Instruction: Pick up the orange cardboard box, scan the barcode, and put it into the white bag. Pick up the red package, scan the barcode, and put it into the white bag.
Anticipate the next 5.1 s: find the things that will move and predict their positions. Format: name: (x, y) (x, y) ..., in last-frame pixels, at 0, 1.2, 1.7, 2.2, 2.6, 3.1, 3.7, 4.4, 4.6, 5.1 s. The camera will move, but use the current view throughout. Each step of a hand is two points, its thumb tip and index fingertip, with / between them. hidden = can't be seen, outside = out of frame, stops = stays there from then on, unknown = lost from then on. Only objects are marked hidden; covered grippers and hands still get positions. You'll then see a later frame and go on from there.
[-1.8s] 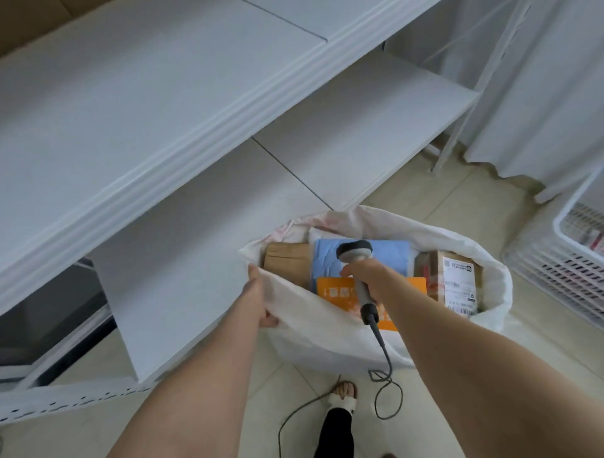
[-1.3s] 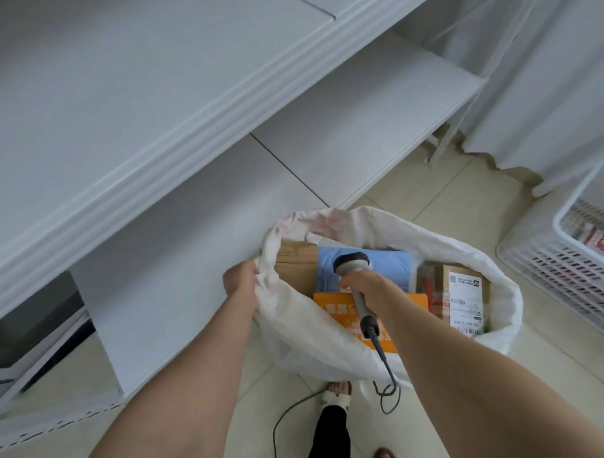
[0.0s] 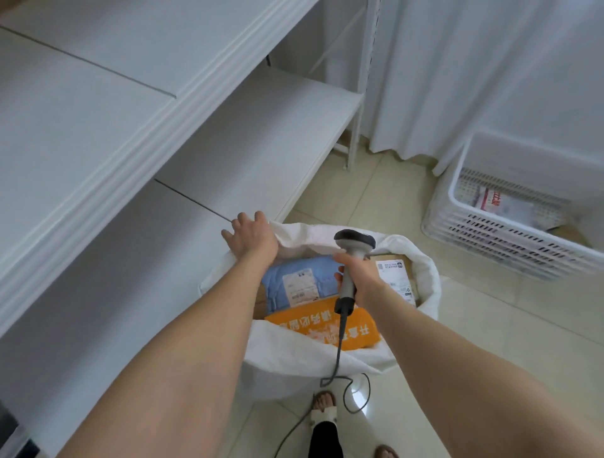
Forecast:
gray barcode scanner: (352, 262) (415, 257) (455, 221) (446, 337) (403, 353) (386, 308) (388, 293) (427, 303) (438, 291) outside
large white woven bag: (321, 316) (315, 294) (339, 298) (313, 326) (319, 341) (312, 361) (320, 390) (345, 412) stops
left hand: (265, 234)/(258, 221) (376, 213)/(387, 214) (377, 217)/(361, 194) (378, 382)/(371, 364) (368, 391)/(379, 395) (281, 392)/(277, 387) (315, 413)/(311, 359) (338, 381)/(344, 347) (342, 341)/(343, 321) (480, 175)/(476, 169)
right hand: (332, 259)/(341, 263) (395, 254)/(395, 255) (434, 228)/(435, 225) (434, 351)/(433, 335) (385, 369)/(378, 351) (366, 321)/(369, 303) (365, 303)/(375, 289) (405, 327)/(411, 304) (416, 314)/(417, 291) outside

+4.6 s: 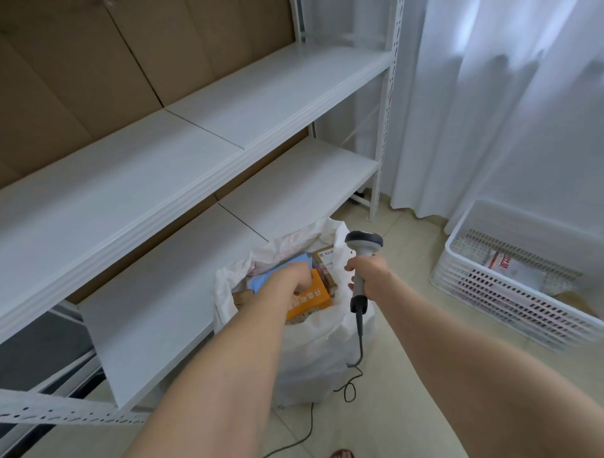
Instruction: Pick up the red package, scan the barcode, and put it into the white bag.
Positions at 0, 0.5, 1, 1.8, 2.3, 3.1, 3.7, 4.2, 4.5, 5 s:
gray barcode scanner: (362, 263) (456, 219) outside outside (571, 263) (596, 230) outside outside outside outside
red plastic package: hidden hidden (526, 284) (526, 284) (530, 279) (544, 229) outside outside outside outside
left hand: (301, 280)/(308, 277) (377, 194)/(385, 195) (550, 179)/(547, 183) (572, 193)/(568, 197) (533, 278)/(527, 269) (529, 219)/(528, 222) outside outside outside outside/(593, 78)
right hand: (345, 271)/(353, 264) (437, 227)/(441, 223) outside outside (558, 259)/(559, 262) (583, 225)/(584, 227) outside outside outside outside

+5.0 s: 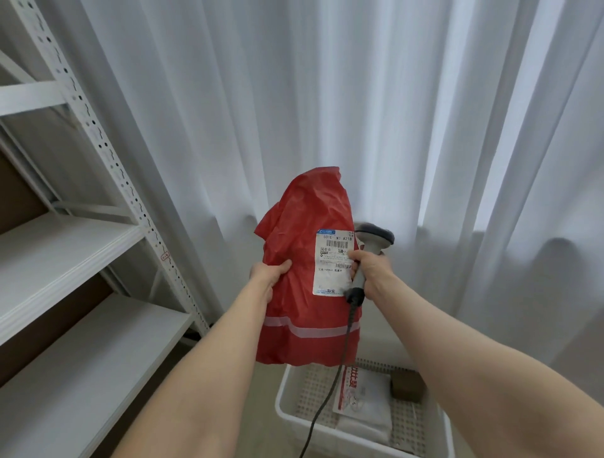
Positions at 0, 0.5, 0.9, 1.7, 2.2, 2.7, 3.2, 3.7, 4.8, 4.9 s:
gray barcode scanner: (366, 257) (361, 256) (358, 264) (357, 266) (349, 268) (337, 273) (325, 288) (286, 409) outside outside
red plastic package: (307, 271) (288, 273) (281, 284) (274, 291) (269, 292) (258, 297) (249, 307) outside outside outside
left hand: (295, 260)/(280, 265) (272, 263)/(260, 271) (260, 268)/(246, 275) (253, 274)/(240, 283) (249, 275)/(237, 283) (240, 279)/(229, 287) (233, 284)/(220, 292) (174, 381)/(168, 369) outside outside
right hand: (347, 257)/(356, 252) (343, 249)/(346, 254) (340, 263)/(339, 265) (337, 265)/(338, 267) (329, 267)/(330, 268) (318, 274)/(318, 274) (303, 286)/(305, 285) (251, 403)/(268, 397) outside outside

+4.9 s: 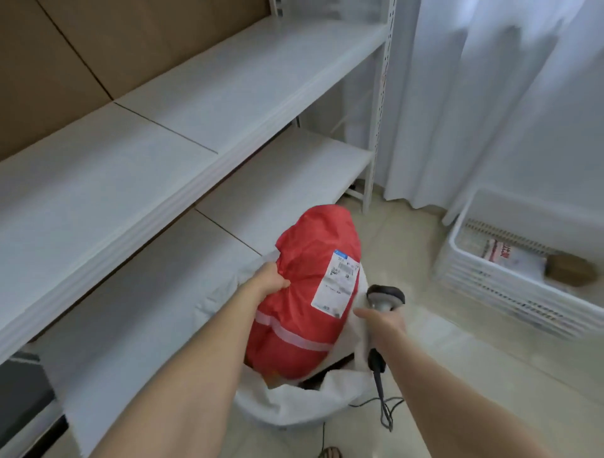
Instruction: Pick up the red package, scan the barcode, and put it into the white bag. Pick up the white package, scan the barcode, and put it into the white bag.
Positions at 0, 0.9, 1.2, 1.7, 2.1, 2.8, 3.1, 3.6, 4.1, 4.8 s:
gray barcode scanner: (382, 316) (377, 288) (380, 291) (438, 279) outside outside outside (574, 263) (546, 272) outside
large white woven bag: (297, 364) (282, 322) (281, 322) (300, 348) stops
red plastic package: (307, 291) (305, 288) (309, 291) (359, 277) stops
white package with red print: (514, 260) (514, 260) (514, 260) (514, 260) (514, 260) (514, 260) (514, 260) (514, 260) (524, 263) (576, 194)
left hand: (288, 285)/(287, 279) (325, 328)/(339, 310) (326, 330)/(339, 320) (353, 257)/(356, 256) (519, 207)/(509, 202) outside (596, 195)/(589, 196) (523, 252)/(519, 251) (507, 264)/(499, 266) (561, 191)/(562, 191)
right hand: (352, 311)/(379, 314) (356, 280)/(357, 283) (359, 282)/(362, 286) (419, 279)/(427, 275) (602, 223)/(598, 229) outside outside (565, 252)/(560, 261) (539, 266)/(535, 269) outside

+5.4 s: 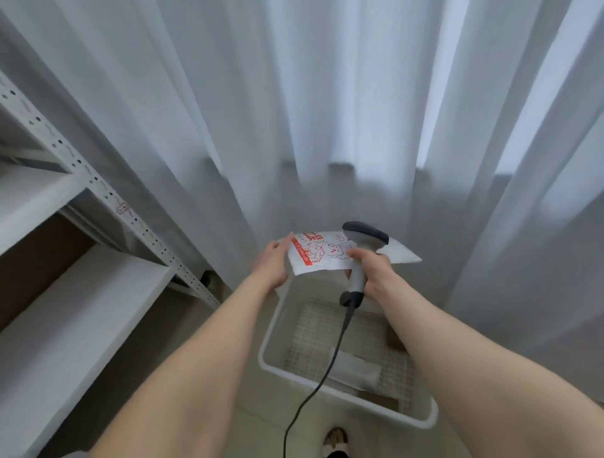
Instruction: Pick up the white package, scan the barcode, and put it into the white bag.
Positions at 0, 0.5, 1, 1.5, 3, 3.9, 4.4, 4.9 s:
gray barcode scanner: (361, 257) (334, 223) (276, 247) (287, 258) (190, 312) (149, 327) (183, 321) outside
white package with red print: (340, 250) (229, 238) (160, 226) (161, 245) (117, 243) (93, 248) (105, 280) outside
left hand: (282, 267)/(285, 232) (192, 242)/(197, 251) (114, 254)/(125, 256) (99, 272)/(114, 266) (113, 265)/(134, 260) (90, 269)/(107, 267) (68, 304)/(74, 301) outside
right hand: (344, 253)/(352, 252) (304, 224)/(314, 216) (240, 237)/(261, 233) (251, 257)/(273, 248) (155, 315)/(168, 311) (113, 332)/(123, 327) (146, 324)/(173, 311) outside

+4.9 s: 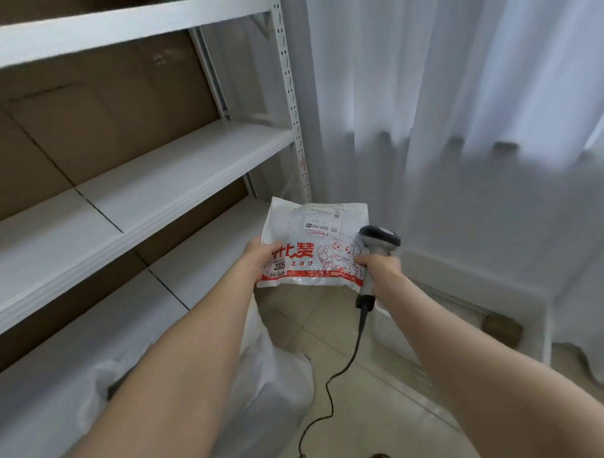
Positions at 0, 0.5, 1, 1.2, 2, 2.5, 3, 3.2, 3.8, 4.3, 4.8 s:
gray barcode scanner: (375, 259) (258, 305) (191, 329) (166, 334) (158, 369) (181, 335) (328, 334) (383, 325) (506, 266) (527, 289) (485, 339)
large white woven bag: (245, 387) (245, 387) (226, 403) (245, 401) (262, 395) stops
white package with red print: (314, 244) (190, 324) (141, 359) (125, 360) (136, 360) (140, 351) hidden hidden hidden hidden hidden
right hand: (349, 261)/(363, 260) (235, 315)/(245, 311) (175, 336)/(188, 337) (156, 337)/(167, 337) (145, 374)/(155, 375) (169, 328)/(172, 333) (310, 332)/(314, 328) (361, 318)/(367, 314) (485, 259)/(490, 256) (512, 283)/(513, 282) (477, 328)/(479, 339)

